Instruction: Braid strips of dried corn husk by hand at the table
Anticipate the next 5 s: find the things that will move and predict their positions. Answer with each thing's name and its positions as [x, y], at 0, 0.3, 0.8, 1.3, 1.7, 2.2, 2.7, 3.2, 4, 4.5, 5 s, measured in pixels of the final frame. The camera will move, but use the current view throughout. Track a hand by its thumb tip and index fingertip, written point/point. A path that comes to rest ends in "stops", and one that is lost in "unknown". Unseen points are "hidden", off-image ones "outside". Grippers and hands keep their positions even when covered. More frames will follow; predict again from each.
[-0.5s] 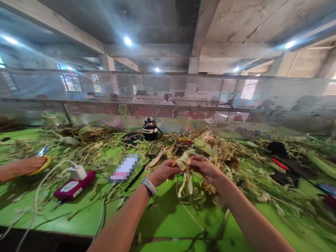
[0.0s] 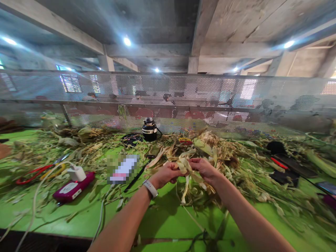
pale dried corn husk strips: [185, 169] [170, 151] [191, 164] [187, 165] [190, 159] [187, 160] [187, 158] [189, 159] [186, 163] [189, 161] [194, 163]
left hand: [188, 175]/[181, 176] [175, 156]/[175, 161] [185, 164]/[188, 170] [193, 172]/[194, 179] [189, 165]/[188, 175] [188, 166]/[190, 169] [194, 171]/[190, 175] [193, 175]/[190, 175] [191, 177]/[182, 176] [190, 165]/[186, 175] [187, 165]/[182, 174]
right hand: [185, 164]/[185, 165] [204, 148]/[204, 151] [192, 155]/[193, 160] [194, 157]/[193, 160] [195, 152]/[195, 156] [190, 161]/[194, 161] [189, 160]/[193, 160] [190, 157]/[191, 159] [185, 168]/[179, 168] [188, 155]/[185, 160] [219, 143]/[220, 146]

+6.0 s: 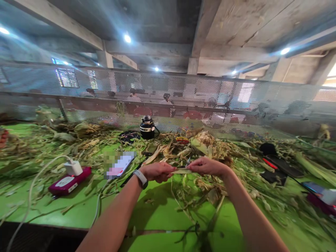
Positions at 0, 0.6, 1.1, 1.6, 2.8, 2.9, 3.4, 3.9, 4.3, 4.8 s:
pale dried corn husk strips: [182, 171] [182, 171] [180, 163] [184, 155] [171, 149] [170, 148] [156, 140] [156, 136] stops
left hand: [176, 168]/[168, 176] [173, 168]/[163, 174] [169, 159]/[164, 166] [181, 159]/[185, 161] [178, 155]/[178, 156] [177, 155]/[177, 155] [160, 145]/[160, 144] stops
right hand: [190, 169]/[187, 175] [194, 173]/[193, 177] [194, 163]/[198, 169] unknown

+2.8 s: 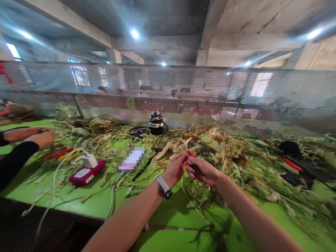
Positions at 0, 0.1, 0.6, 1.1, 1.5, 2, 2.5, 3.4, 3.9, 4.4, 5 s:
pale dried corn husk strips: [182, 146] [181, 144] [167, 136] [166, 132] [166, 132] [167, 131] [169, 132] [183, 142] [194, 156] [186, 150] [185, 146]
left hand: [189, 152]/[189, 153] [189, 152]/[188, 152] [170, 141]/[170, 140] [173, 142]/[172, 140] [174, 141]/[173, 141] [173, 141]/[172, 141] [174, 142]/[174, 141] [183, 150]/[184, 149] [194, 163]/[193, 164] [183, 151]/[183, 149] [183, 150]/[183, 150]
right hand: [188, 156]/[191, 165] [188, 157]/[191, 166] [194, 156]/[197, 160] [192, 174]/[195, 175] [207, 148]/[210, 151] [231, 137]/[235, 144] [195, 178]/[192, 174] [204, 146]/[205, 149] [203, 146]/[206, 148] [189, 163]/[188, 160] [196, 160]/[191, 154]

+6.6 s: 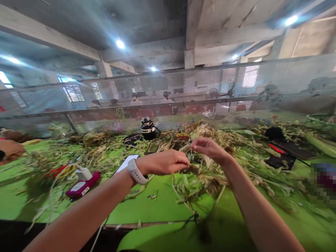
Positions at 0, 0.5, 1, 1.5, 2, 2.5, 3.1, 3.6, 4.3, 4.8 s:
pale dried corn husk strips: [188, 153] [175, 138] [175, 146] [181, 156] [184, 166] [186, 168] [170, 157] [171, 153] [178, 162] [174, 153]
left hand: [187, 168]/[187, 175] [173, 147]/[171, 147] [172, 155]/[172, 160] [172, 168]/[179, 172] [178, 176]/[181, 177] [178, 166]/[180, 171] [171, 157]/[171, 159] [169, 156]/[168, 162] [174, 170]/[177, 170] [171, 160]/[173, 164]
right hand: [192, 149]/[193, 150] [177, 156]/[178, 158] [176, 150]/[176, 153] [182, 144]/[186, 150] [176, 154]/[180, 158] [178, 163]/[180, 163] [169, 162]/[171, 163] [173, 161]/[171, 165] [177, 154]/[178, 156] [185, 145]/[184, 147]

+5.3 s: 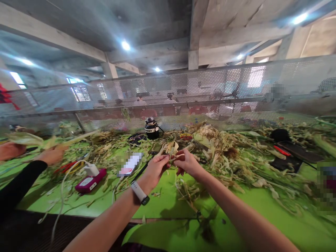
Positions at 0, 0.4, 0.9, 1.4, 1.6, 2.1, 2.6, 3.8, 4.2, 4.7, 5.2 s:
pale dried corn husk strips: [172, 150] [171, 151] [170, 151] [172, 153] [172, 153] [174, 153] [177, 153] [177, 156] [180, 158] [180, 163] [177, 166]
left hand: [171, 157]/[171, 158] [173, 155]/[170, 161] [171, 156]/[171, 160] [171, 159]/[171, 161] [170, 160]/[171, 164] [170, 164]/[173, 162] [174, 166]/[175, 161] [177, 167]/[179, 167] [185, 166]/[185, 169] [179, 167]/[178, 168] [180, 174]/[180, 173]
right hand: [174, 162]/[177, 156] [175, 156]/[177, 162] [171, 159]/[176, 166] [173, 157]/[177, 164] [173, 156]/[176, 167] [173, 159]/[177, 166] [178, 158]/[183, 163] [181, 152]/[182, 155] [179, 153]/[182, 155] [179, 152]/[183, 157] [173, 157]/[178, 162]

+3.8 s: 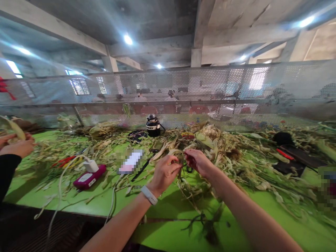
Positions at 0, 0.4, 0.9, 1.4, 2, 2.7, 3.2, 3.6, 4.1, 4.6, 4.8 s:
pale dried corn husk strips: [180, 155] [184, 157] [183, 162] [180, 166] [178, 165] [177, 165] [175, 168] [176, 172] [179, 175] stops
left hand: [180, 166]/[182, 167] [188, 166]/[188, 169] [182, 167]/[181, 167] [183, 174]/[183, 173] [182, 168]/[182, 171] [178, 167]/[179, 165] [178, 167]/[178, 167] [178, 170]/[178, 168] [179, 174]/[180, 171] stops
right hand: [184, 151]/[186, 155] [183, 152]/[186, 155] [183, 152]/[187, 157] [177, 156]/[181, 161] [179, 160]/[186, 168] [178, 160]/[184, 167] [172, 166]/[176, 172] [174, 173]/[177, 177] [184, 182]/[179, 183] stops

